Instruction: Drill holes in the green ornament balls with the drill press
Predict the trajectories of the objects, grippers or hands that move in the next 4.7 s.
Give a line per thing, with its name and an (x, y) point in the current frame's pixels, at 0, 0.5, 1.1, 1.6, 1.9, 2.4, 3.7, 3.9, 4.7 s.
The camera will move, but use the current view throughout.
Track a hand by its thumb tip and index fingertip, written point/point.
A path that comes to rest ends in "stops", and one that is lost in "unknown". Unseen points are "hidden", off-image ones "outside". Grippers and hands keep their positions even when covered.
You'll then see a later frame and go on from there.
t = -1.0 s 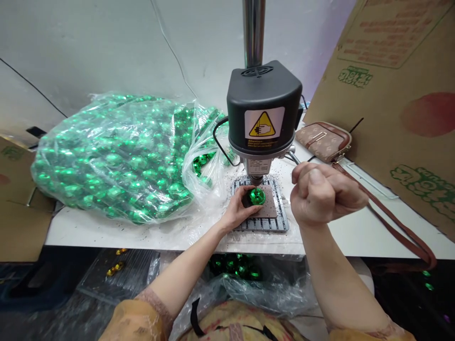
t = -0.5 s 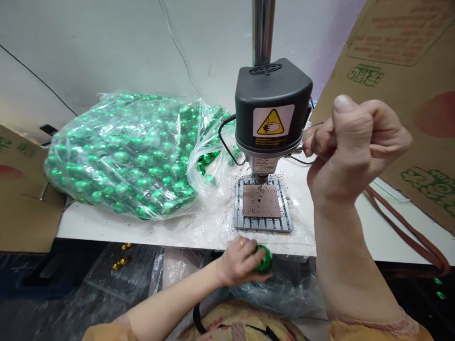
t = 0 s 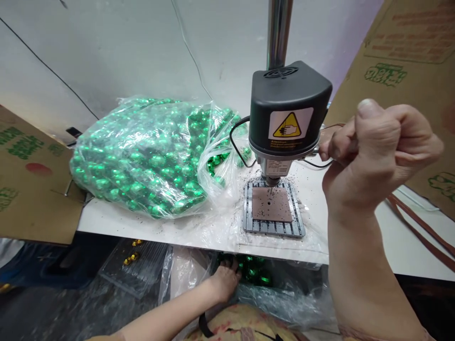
shiny green ornament ball: hidden hidden (243, 184) (255, 191) (261, 193) (265, 196) (270, 198) stops
metal drill press feed lever: (323, 145) (323, 144) (324, 144) (327, 148) (327, 150) (328, 151) (319, 158) (318, 159) (321, 156)
left hand: (234, 294)/(240, 279) (215, 176)/(218, 173) (240, 178)/(245, 172) (258, 189)/(257, 182) (266, 196)/(260, 183) (273, 204)/(268, 189) (277, 208)/(268, 190) stops
right hand: (362, 104)/(352, 150) (364, 109)/(347, 154) (364, 111)/(350, 156) (362, 111)/(353, 156) (364, 111)/(358, 154) (367, 106)/(359, 156) (344, 158)/(352, 192) (339, 165)/(348, 195) (347, 149)/(348, 186)

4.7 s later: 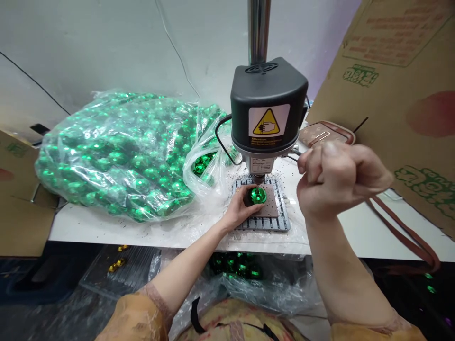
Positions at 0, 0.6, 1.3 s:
metal drill press feed lever: (301, 154) (301, 143) (301, 144)
left hand: (265, 204)/(256, 187) (230, 292)/(240, 277) (208, 170)/(208, 169)
right hand: (323, 148)/(325, 183) (332, 103)/(327, 147) (334, 107)/(332, 151)

